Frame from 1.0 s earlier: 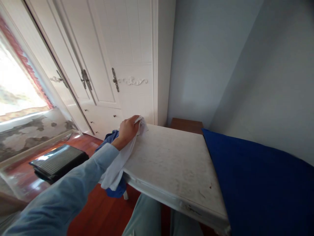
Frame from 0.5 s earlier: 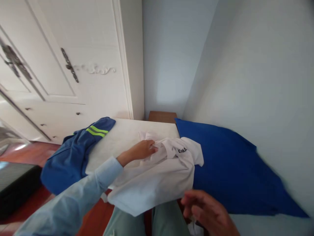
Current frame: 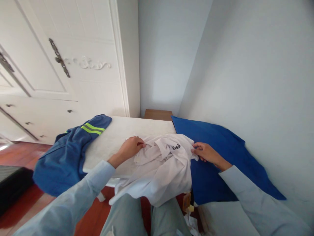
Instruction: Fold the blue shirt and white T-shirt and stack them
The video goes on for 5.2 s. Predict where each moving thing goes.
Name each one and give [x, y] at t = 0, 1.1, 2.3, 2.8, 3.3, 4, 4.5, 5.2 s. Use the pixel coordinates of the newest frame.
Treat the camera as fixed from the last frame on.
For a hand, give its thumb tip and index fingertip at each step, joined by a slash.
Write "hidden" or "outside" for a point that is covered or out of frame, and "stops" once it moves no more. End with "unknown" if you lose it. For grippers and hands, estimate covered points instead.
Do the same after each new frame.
white T-shirt with CHINA print: [157, 167] [159, 159] [151, 160] [149, 160] [149, 158] [154, 161] [154, 161] [150, 164]
left hand: [144, 143]/[144, 146] [140, 128]/[136, 123] [127, 131]/[125, 128] [128, 135]/[128, 129] [127, 135]/[128, 129] [115, 135]/[116, 133] [111, 179]/[104, 174] [119, 197]/[116, 189]
right hand: [191, 149]/[191, 148] [203, 128]/[204, 123] [199, 127]/[199, 124] [200, 128]/[201, 130] unknown

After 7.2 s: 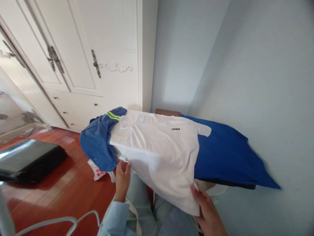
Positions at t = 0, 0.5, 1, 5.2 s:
white T-shirt with CHINA print: [162, 154] [161, 162] [161, 155] [160, 150]
right hand: [192, 185]/[184, 179] [206, 194]/[204, 188] [201, 187]/[198, 184] [203, 165]/[195, 160]

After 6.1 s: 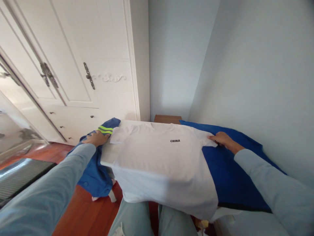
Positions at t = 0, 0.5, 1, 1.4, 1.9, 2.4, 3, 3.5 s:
right hand: [207, 136]/[212, 139] [212, 133]/[214, 133] [209, 134]/[211, 134] [210, 130]/[210, 129] [182, 129]/[185, 125] [186, 143]/[183, 141] [181, 133]/[179, 128] [175, 130]/[175, 124]

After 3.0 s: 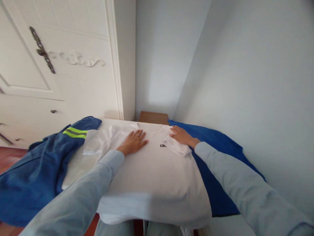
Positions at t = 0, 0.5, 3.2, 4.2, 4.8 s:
white T-shirt with CHINA print: [151, 172] [151, 172] hidden [152, 171] [144, 170]
right hand: [170, 135]/[169, 129] [165, 133]/[164, 125] [164, 140]/[161, 136] stops

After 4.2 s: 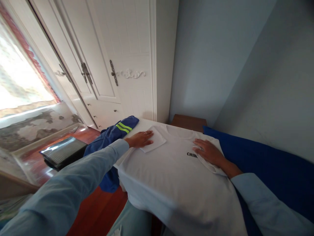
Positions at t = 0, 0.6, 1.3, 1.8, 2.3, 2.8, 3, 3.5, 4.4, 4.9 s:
white T-shirt with CHINA print: [174, 176] [165, 173] stops
left hand: [152, 142]/[154, 135] [161, 136]/[160, 129] [156, 130]/[157, 125] [156, 128]/[156, 124] [159, 145]/[158, 137] [143, 148]/[143, 142] [142, 154]/[141, 148] [140, 152]/[139, 148] outside outside
right hand: [194, 148]/[192, 143] [193, 148]/[192, 142] [186, 143]/[187, 137] [187, 143]/[187, 136] [188, 144]/[189, 137] [162, 179]/[160, 163] [169, 187]/[167, 169] [198, 217]/[193, 188] outside outside

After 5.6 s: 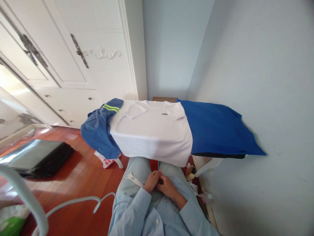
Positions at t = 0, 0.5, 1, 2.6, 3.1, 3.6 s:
white T-shirt with CHINA print: [152, 130] [152, 130] [152, 130] [153, 133] [152, 137] [151, 136]
left hand: [162, 170]/[159, 177] [162, 170]/[159, 177] [162, 170]/[160, 177] [147, 154]/[149, 154] [122, 158]/[123, 152] [118, 159]/[119, 160]

